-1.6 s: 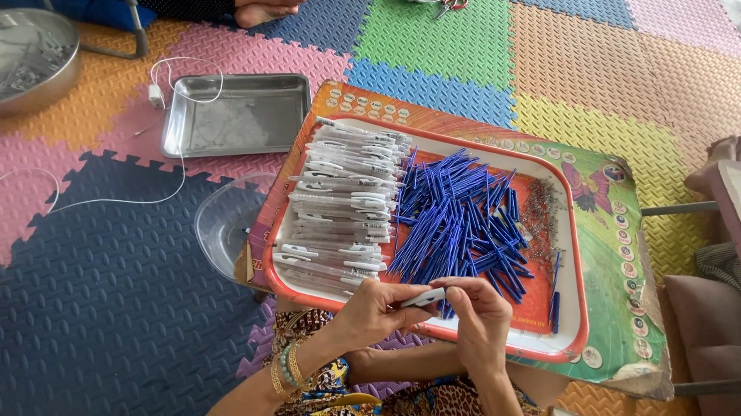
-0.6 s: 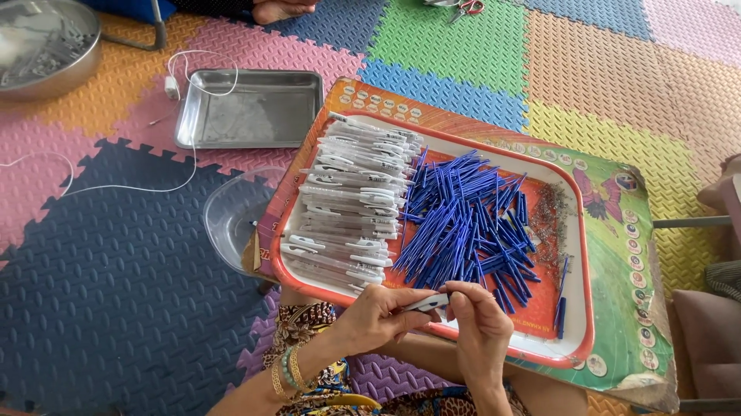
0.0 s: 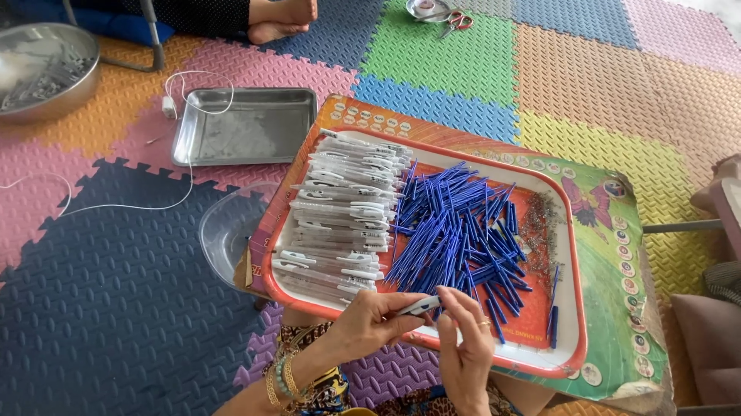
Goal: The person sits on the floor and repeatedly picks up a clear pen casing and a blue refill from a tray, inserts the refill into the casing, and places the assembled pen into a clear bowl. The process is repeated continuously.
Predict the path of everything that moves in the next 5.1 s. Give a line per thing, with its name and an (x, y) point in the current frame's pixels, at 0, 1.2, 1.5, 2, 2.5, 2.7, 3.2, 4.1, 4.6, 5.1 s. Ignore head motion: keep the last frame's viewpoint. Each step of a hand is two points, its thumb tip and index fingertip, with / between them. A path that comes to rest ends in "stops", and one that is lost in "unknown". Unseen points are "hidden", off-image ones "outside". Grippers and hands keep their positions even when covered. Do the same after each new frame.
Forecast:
thin blue refill: hidden (540, 261) (525, 252) (544, 257) (449, 282) (493, 275) (492, 285) (473, 292) (466, 299) (457, 298)
left hand: (422, 322)/(438, 306) (223, 208)/(218, 187) (333, 253)/(339, 232) (407, 290)/(415, 265) (434, 283)/(436, 273) (417, 268)/(422, 261) (416, 269)/(418, 259) (429, 290)/(433, 281) (427, 303)/(431, 291) (417, 304)/(420, 283)
right hand: (442, 317)/(442, 291) (530, 281)/(531, 274) (525, 264)/(530, 262) (535, 275)/(542, 268) (437, 293)/(443, 282) (475, 281)/(480, 278) (486, 283)/(496, 281) (462, 289)/(468, 287) (456, 294)/(460, 293) (441, 298)/(442, 294)

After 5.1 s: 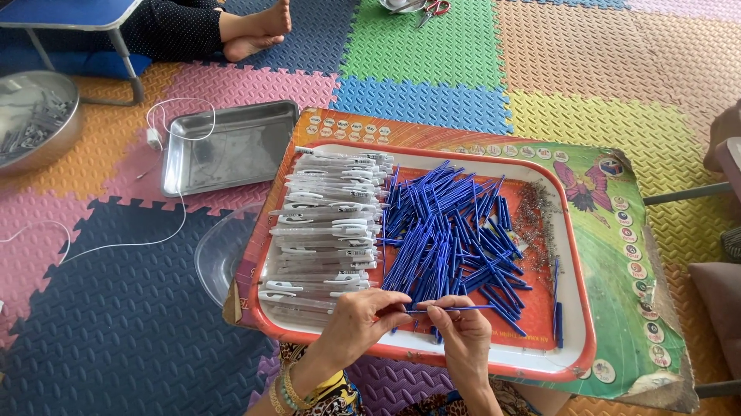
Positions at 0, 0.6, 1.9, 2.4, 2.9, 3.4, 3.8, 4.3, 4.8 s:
thin blue refill: (449, 309) (437, 296) (426, 278) hidden hidden hidden hidden hidden hidden
clear pen casing with white clip: hidden (340, 290) (389, 294) (404, 297) (405, 305) (401, 308) stops
blue pen plunger: hidden hidden hidden hidden (465, 279) (445, 289) (444, 293) (442, 298) (438, 296)
left hand: (409, 320)/(409, 298) (341, 297)/(343, 272) (382, 303)/(398, 277) (400, 312)/(416, 283) (405, 322)/(418, 292) (399, 324)/(415, 295) (399, 326)/(413, 305) stops
right hand: (433, 310)/(435, 305) (423, 296)/(425, 292) (416, 303)/(424, 271) (498, 249)/(499, 237) (472, 279)/(463, 269) (444, 289)/(443, 288) (446, 292)/(441, 281) (438, 296)/(442, 298) (432, 297)/(446, 283)

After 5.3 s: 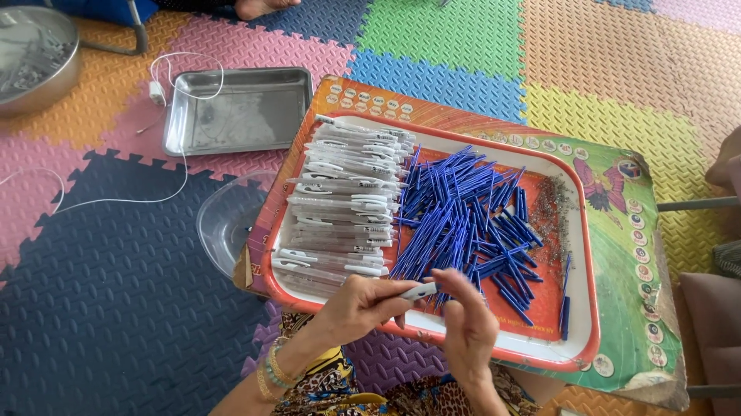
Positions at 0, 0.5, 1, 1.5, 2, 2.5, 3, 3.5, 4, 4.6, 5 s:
clear pen casing with white clip: (415, 292) (222, 234) hidden hidden hidden hidden hidden hidden hidden hidden hidden
blue pen plunger: (439, 285) (230, 215) hidden hidden hidden hidden hidden hidden hidden hidden hidden
thin blue refill: hidden hidden (471, 260) (556, 239) (512, 249) (429, 272) (566, 249) (583, 253) (555, 281) (514, 314) (516, 315)
left hand: (407, 303)/(424, 284) (225, 241)/(222, 228) (237, 214)/(228, 191) (324, 265)/(328, 245) (355, 285)/(358, 267) (364, 280)/(367, 266) (390, 304)/(397, 293) (406, 307)/(410, 297) (434, 304)/(438, 271) (434, 298)/(436, 295) (435, 301)/(436, 297)
right hand: (455, 296)/(454, 270) (462, 275)/(467, 260) (467, 272)/(470, 254) (552, 247)/(549, 244) (495, 261)/(493, 253) (436, 272)/(432, 268) (550, 252)/(561, 253) (561, 252)/(570, 258) (519, 283)/(520, 273) (562, 316)/(518, 304) (559, 319)/(519, 309)

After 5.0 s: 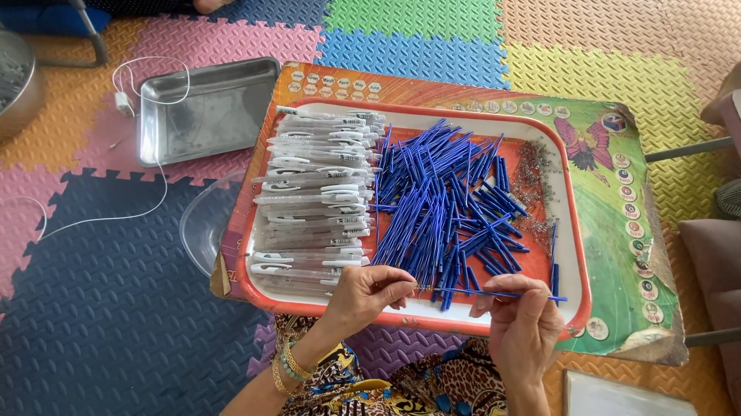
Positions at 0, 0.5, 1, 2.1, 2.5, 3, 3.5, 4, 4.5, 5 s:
thin blue refill: (494, 294) (457, 290) (403, 263) hidden hidden hidden hidden hidden hidden hidden
clear pen casing with white clip: hidden hidden (342, 265) (380, 290) (399, 293) (400, 295) (392, 300) stops
blue pen plunger: hidden hidden hidden hidden (505, 213) (448, 272) (436, 277) (432, 283) (425, 286) (414, 290)
left hand: (412, 288)/(415, 283) (390, 284)/(391, 266) (336, 274)/(338, 254) (381, 308)/(396, 281) (399, 310)/(412, 283) (400, 307)/(414, 284) (393, 310)/(410, 283) (393, 312)/(408, 284) stops
right hand: (537, 293)/(498, 286) (472, 284)/(440, 282) (409, 255)/(388, 256) (486, 221)/(490, 207) (494, 229)/(493, 204) (452, 272)/(448, 269) (439, 280)/(431, 264) (431, 289)/(425, 272) (416, 294)/(410, 283) (420, 301)/(413, 289)

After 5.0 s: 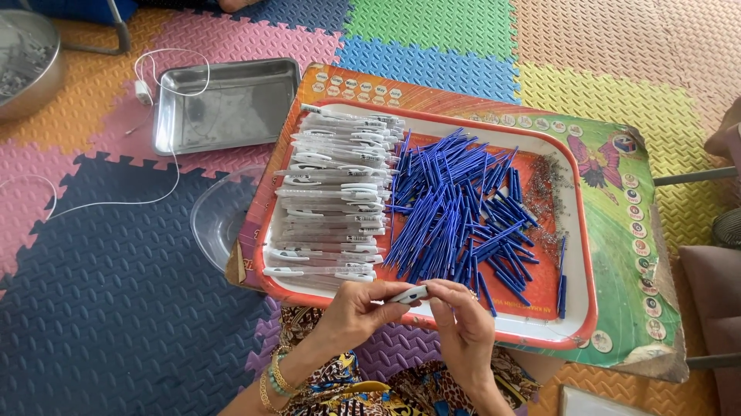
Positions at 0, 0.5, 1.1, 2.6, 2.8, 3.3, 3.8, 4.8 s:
clear pen casing with white clip: (408, 296) (192, 238) hidden hidden hidden hidden hidden hidden
blue pen plunger: (430, 290) (196, 216) hidden hidden hidden hidden hidden hidden
thin blue refill: hidden hidden hidden (459, 289) (459, 287) (501, 291) (480, 291) (437, 283)
left hand: (408, 309)/(420, 288) (204, 250)/(194, 231) (260, 217)/(255, 196) (433, 281)/(437, 260) (429, 279)/(434, 252) (430, 292)/(434, 279) (436, 300)/(440, 286) (377, 291)/(388, 281)
right hand: (434, 301)/(428, 289) (459, 272)/(457, 257) (438, 221)/(441, 224) (436, 290)/(434, 283) (439, 291)/(431, 280) (524, 288)/(489, 277) (487, 287)/(466, 281) (435, 281)/(422, 274)

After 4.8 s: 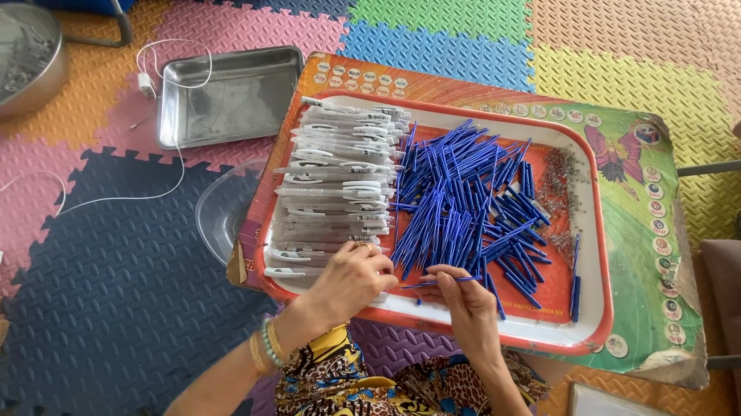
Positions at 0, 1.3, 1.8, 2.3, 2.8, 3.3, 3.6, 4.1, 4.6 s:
thin blue refill: (442, 282) (472, 290) (450, 277) (416, 241) (424, 243) (416, 246) (468, 256) hidden hidden
clear pen casing with white clip: hidden hidden hidden (359, 245) (357, 249) (362, 250) (395, 252) (424, 266) (428, 274)
left hand: (381, 288)/(392, 279) (403, 281)/(398, 273) (405, 273)/(402, 264) (353, 251)/(353, 240) (355, 255)/(353, 247) (365, 258)/(372, 246) (399, 263)/(410, 241) (418, 280)/(437, 251) (424, 288)/(442, 261)
right hand: (441, 280)/(427, 272) (478, 287)/(460, 280) (454, 274)/(432, 269) (423, 235)/(406, 233) (433, 238)/(416, 235) (416, 240)/(401, 238) (439, 249)/(431, 250) (517, 233)/(507, 221) (531, 261)/(532, 249)

